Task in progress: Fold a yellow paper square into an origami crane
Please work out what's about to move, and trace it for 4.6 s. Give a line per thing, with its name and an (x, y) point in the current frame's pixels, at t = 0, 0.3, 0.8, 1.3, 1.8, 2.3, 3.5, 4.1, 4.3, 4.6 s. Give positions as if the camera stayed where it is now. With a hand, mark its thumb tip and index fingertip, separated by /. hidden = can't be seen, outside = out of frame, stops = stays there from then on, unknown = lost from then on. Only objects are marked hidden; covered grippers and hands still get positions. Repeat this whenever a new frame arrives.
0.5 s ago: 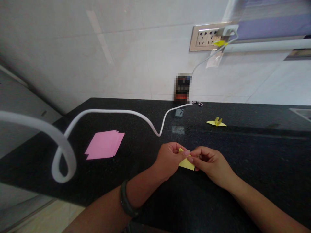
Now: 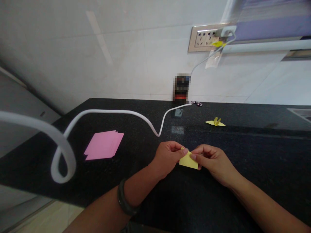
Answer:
partly folded yellow paper: (188, 160) (187, 160) (186, 155) (193, 158) (188, 145) (190, 147) (191, 147) (192, 151) (192, 160) (190, 149)
left hand: (190, 151)/(188, 152) (188, 149)/(187, 152) (185, 145)/(184, 149) (193, 153)/(195, 158) (185, 145)/(190, 146) (189, 150)/(195, 148) (192, 153)/(197, 148) (188, 154)/(189, 142) (188, 160)/(194, 149) (192, 154)/(189, 148)
right hand: (191, 155)/(193, 158) (190, 154)/(189, 160) (192, 152)/(191, 157) (195, 150)/(193, 152) (199, 158)/(191, 154) (197, 152)/(195, 152) (195, 150)/(194, 150) (193, 152)/(193, 154) (193, 162)/(196, 165) (191, 154)/(192, 159)

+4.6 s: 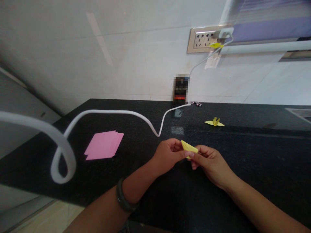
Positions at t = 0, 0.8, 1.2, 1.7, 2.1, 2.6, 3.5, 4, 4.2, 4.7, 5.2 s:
partly folded yellow paper: (189, 149) (188, 155) (187, 157) (187, 158) (188, 154) (193, 160) (192, 158) (194, 162) (194, 162) (194, 149) (190, 154)
left hand: (191, 153)/(188, 148) (188, 149)/(190, 154) (186, 145)/(187, 156) (187, 146)/(187, 152) (189, 152)/(187, 156) (192, 160)/(190, 166) (193, 159)/(189, 163) (193, 160)/(189, 167) (193, 161)/(190, 167) (185, 144)/(187, 149) (191, 152)/(191, 152)
right hand: (190, 153)/(191, 158) (186, 160)/(188, 165) (185, 162)/(188, 168) (185, 162)/(188, 167) (191, 152)/(189, 155) (193, 150)/(193, 154) (193, 152)/(197, 161) (191, 154)/(192, 161) (199, 144)/(196, 159) (201, 155)/(194, 149) (195, 152)/(195, 150)

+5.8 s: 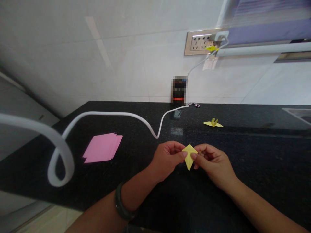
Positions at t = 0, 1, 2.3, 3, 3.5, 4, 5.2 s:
partly folded yellow paper: (190, 156) (189, 160) (189, 160) (189, 154) (190, 156) (189, 157) (190, 162)
left hand: (189, 154)/(188, 151) (189, 155)/(186, 153) (188, 153)/(188, 152) (189, 154)/(190, 153) (190, 155)/(191, 155) (189, 155)/(190, 155) (187, 157)/(190, 161)
right hand: (191, 155)/(193, 154) (191, 157)/(191, 153) (196, 157)/(194, 153) (193, 159)/(190, 152) (194, 158)/(192, 157) (195, 156)/(194, 156) (197, 158)/(193, 164)

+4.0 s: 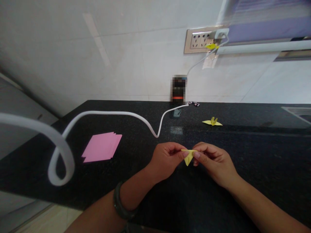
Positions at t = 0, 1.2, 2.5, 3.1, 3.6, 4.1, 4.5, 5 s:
partly folded yellow paper: (189, 156) (189, 161) (190, 163) (189, 162) (190, 155) (185, 154) (190, 157) (190, 153)
left hand: (189, 153)/(190, 154) (187, 156)/(190, 160) (187, 157)/(189, 161) (187, 156)/(190, 159) (189, 154)/(189, 145) (185, 151)/(185, 157) (191, 155)/(191, 160) (190, 153)/(190, 150)
right hand: (194, 154)/(193, 155) (197, 157)/(192, 163) (193, 159)/(192, 165) (195, 157)/(190, 161) (196, 150)/(193, 153) (199, 149)/(192, 143) (194, 157)/(192, 156) (193, 152)/(191, 147)

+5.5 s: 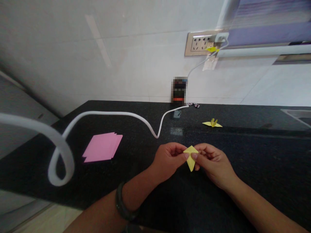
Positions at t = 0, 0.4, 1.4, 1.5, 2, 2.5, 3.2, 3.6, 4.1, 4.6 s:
partly folded yellow paper: (191, 157) (191, 159) (190, 148) (190, 149) (188, 149) (187, 145) (189, 147) (189, 147) (185, 144) (186, 145)
left hand: (190, 155)/(190, 153) (191, 156)/(190, 157) (189, 151)/(187, 155) (189, 153)/(188, 156) (193, 161)/(190, 154) (187, 152)/(187, 152) (186, 149)/(191, 149) (184, 146)/(191, 149) (183, 145)/(189, 148) (186, 146)/(191, 148)
right hand: (193, 155)/(192, 153) (194, 156)/(194, 152) (197, 150)/(196, 144) (196, 150)/(195, 145) (195, 151)/(197, 149) (192, 154)/(190, 147) (198, 150)/(196, 142) (199, 149)/(196, 144) (194, 149)/(189, 140) (194, 149)/(190, 146)

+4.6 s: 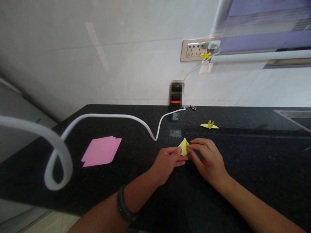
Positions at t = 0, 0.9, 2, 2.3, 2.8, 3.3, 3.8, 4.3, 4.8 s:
partly folded yellow paper: (184, 147) (186, 148) (185, 150) (187, 148) (187, 150) (189, 146) stops
left hand: (183, 148)/(189, 150) (187, 155)/(186, 155) (185, 153)/(189, 150) (178, 145)/(186, 148) (177, 144)/(186, 151) (186, 151)/(190, 150) (187, 153)/(192, 153) (186, 153)/(192, 153) (184, 148)/(190, 151)
right hand: (192, 151)/(188, 148) (191, 153)/(188, 150) (190, 160)/(182, 150) (191, 160)/(184, 147) (189, 163)/(182, 149) (192, 150)/(182, 147) (189, 153)/(183, 151) (190, 152)/(184, 155) (189, 154)/(183, 153)

